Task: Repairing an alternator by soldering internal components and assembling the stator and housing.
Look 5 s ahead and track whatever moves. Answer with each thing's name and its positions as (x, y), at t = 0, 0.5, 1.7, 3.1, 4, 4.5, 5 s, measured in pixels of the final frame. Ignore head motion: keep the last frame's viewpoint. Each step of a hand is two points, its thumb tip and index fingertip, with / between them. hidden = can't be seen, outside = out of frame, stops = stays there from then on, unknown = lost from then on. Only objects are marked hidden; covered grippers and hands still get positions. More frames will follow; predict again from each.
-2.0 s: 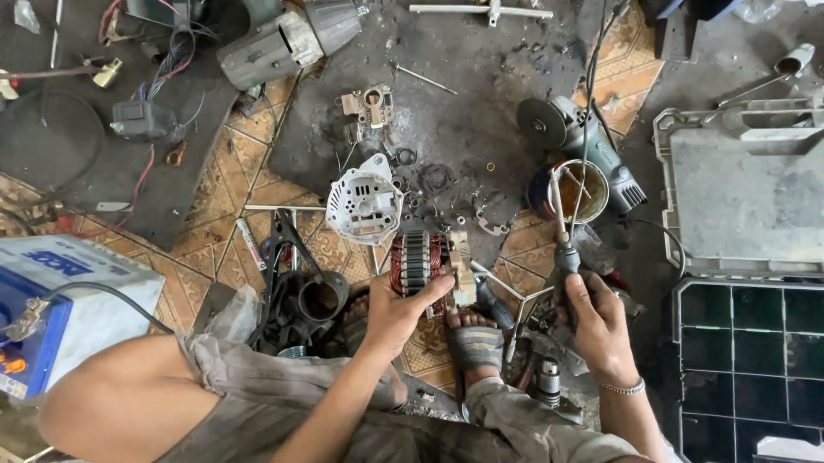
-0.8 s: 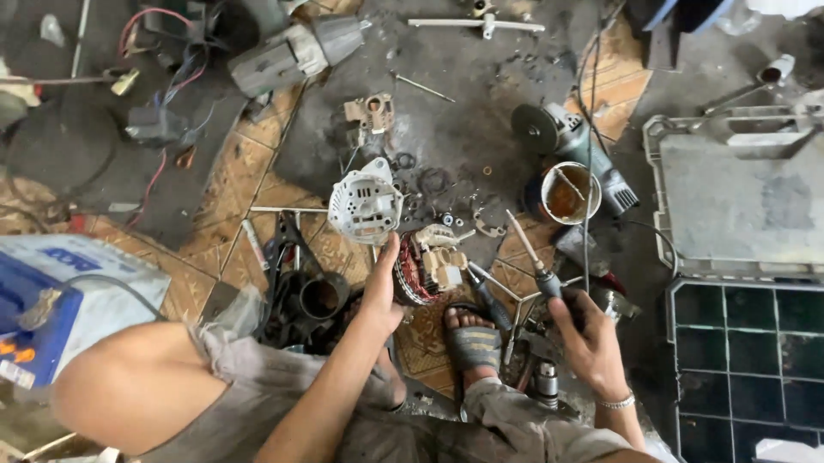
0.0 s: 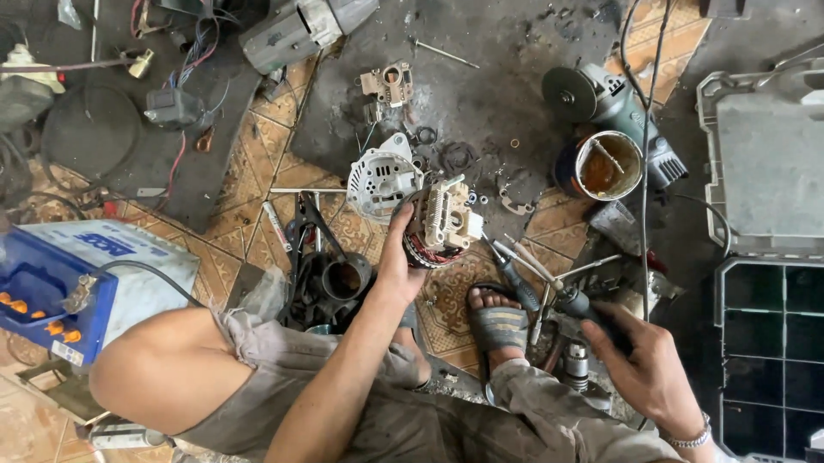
alternator stator with copper windings and rectifier: (440, 224) (463, 143) (440, 95) (450, 90) (451, 85) (451, 81) (444, 82)
soldering iron with dark handle: (569, 297) (559, 284) (514, 263) (520, 264) (521, 259) (524, 254) (538, 259)
left hand: (406, 206)/(428, 205) (420, 164)/(446, 131) (355, 114)/(392, 55) (365, 124)/(404, 51) (369, 134)/(410, 53) (376, 129)/(411, 52) (368, 128)/(402, 50)
right hand: (588, 332)/(591, 309) (576, 323)/(578, 307) (536, 314)/(543, 289) (539, 312)/(544, 287) (539, 308)/(545, 280) (540, 306)/(546, 278) (553, 307)/(559, 287)

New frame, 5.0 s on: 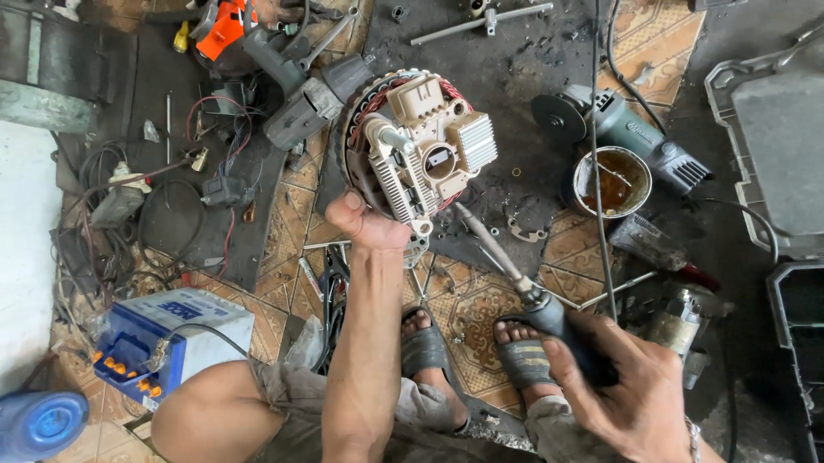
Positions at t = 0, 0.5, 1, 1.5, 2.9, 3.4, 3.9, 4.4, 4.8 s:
alternator stator with copper windings and rectifier: (416, 148) (398, 149) (404, 153) (392, 155) (394, 168) (392, 166) (391, 164) (392, 166) (387, 161)
soldering iron with dark handle: (536, 298) (550, 300) (501, 292) (537, 297) (493, 312) (493, 312) (496, 315) (497, 311) (557, 305)
left hand: (355, 199)/(375, 130) (335, 180)/(362, 123) (344, 193)/(357, 143) (330, 199)/(350, 136) (320, 207)/(352, 144) (323, 212)/(351, 148) (327, 215)/(351, 149) (330, 219)/(352, 152) (336, 212)/(349, 150)
right hand: (553, 349)/(563, 326) (569, 347)/(579, 322) (522, 343)/(534, 310) (552, 341)/(566, 315) (523, 368)/(541, 334) (522, 366)/(539, 335) (524, 372)/(543, 340) (522, 368)/(537, 333) (571, 357)/(586, 335)

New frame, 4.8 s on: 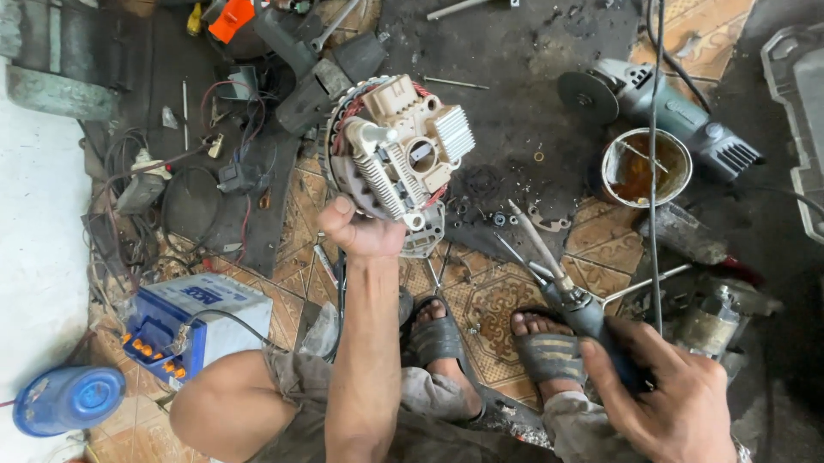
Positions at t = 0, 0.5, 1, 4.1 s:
alternator stator with copper windings and rectifier: (395, 150) (399, 161) (387, 158) (416, 202)
soldering iron with dark handle: (575, 300) (516, 305) (600, 294) (560, 336)
left hand: (345, 204)/(356, 140) (343, 211)/(354, 155) (328, 204)/(341, 139) (337, 243)/(361, 186)
right hand: (590, 354)/(606, 331) (540, 355)/(555, 323) (610, 338)/(627, 320) (726, 327)/(720, 307)

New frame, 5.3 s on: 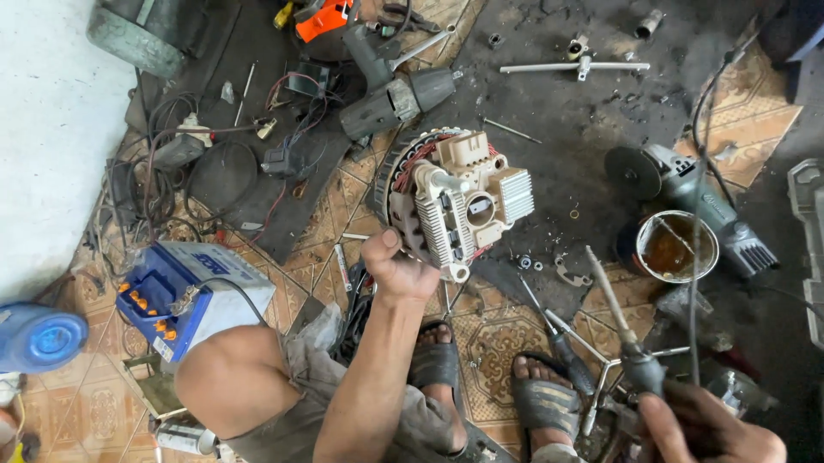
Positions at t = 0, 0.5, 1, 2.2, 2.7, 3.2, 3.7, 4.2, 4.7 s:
alternator stator with copper windings and rectifier: (451, 202) (434, 198) (442, 205) (457, 214) (410, 244) (396, 236) (419, 271) (386, 286) (392, 281)
soldering iron with dark handle: (637, 360) (689, 354) (655, 369) (796, 294) outside outside (534, 294) stops
left hand: (393, 236)/(420, 186) (364, 218)/(382, 168) (369, 229)/(403, 183) (390, 215)/(442, 188) (365, 222)/(400, 213) (326, 211)/(387, 194) (345, 247)/(403, 243) (322, 258)/(379, 248) (330, 248)/(381, 237)
right hand: (653, 402)/(661, 397) (699, 392)/(705, 391) (671, 411)/(685, 404) (807, 335)/(799, 331) outside outside (484, 396)/(480, 387) (352, 375)/(331, 362) (763, 421)/(778, 375)

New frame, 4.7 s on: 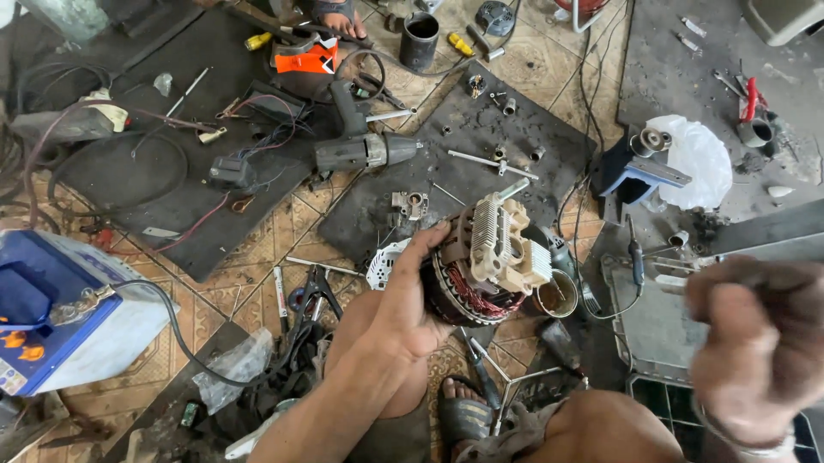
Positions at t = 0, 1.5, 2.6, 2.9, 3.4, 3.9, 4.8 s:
alternator stator with copper windings and rectifier: (487, 264) (494, 269) (508, 275) (510, 274) (510, 276) (509, 274) (480, 284)
left hand: (439, 232)/(466, 233) (447, 236)/(464, 237) (455, 245)/(475, 241) (453, 249)/(462, 241) (459, 249)/(471, 246) (445, 239)/(494, 230) (397, 259)/(473, 252)
right hand: (736, 301)/(744, 277) (556, 323)/(548, 306) (548, 363)/(566, 357) (547, 347)/(559, 334) (521, 332)/(528, 320) (573, 366)/(599, 356) (527, 361)/(545, 269)

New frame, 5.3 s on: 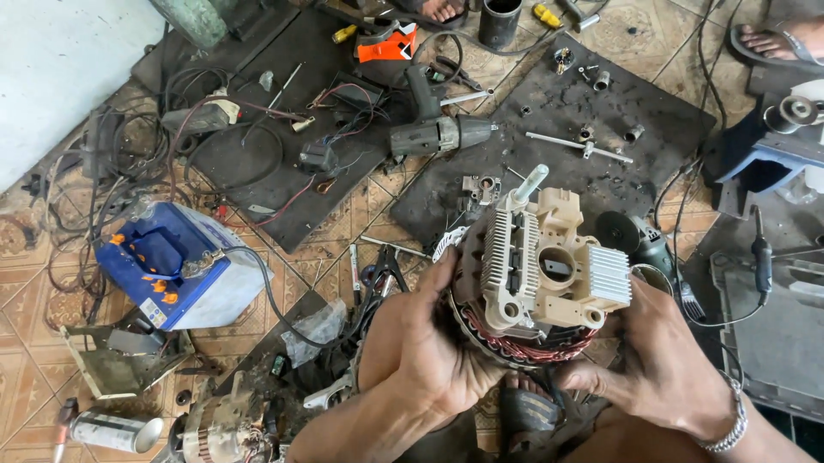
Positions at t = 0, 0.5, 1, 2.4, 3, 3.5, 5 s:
alternator stator with copper windings and rectifier: (534, 277) (542, 296) (559, 296) (614, 391) (612, 385) (617, 398) (613, 431)
left hand: (451, 267)/(524, 243) (462, 285)/(524, 261) (523, 352)/(534, 356) (579, 457)/(624, 292) outside/(627, 293) outside/(635, 307) outside/(648, 333)
right hand: (557, 387)/(572, 294) (539, 384)/(522, 292) (593, 369)/(537, 313) (651, 381)/(686, 315) (652, 355)/(668, 291) (651, 360)/(677, 321) (633, 385)/(643, 342)

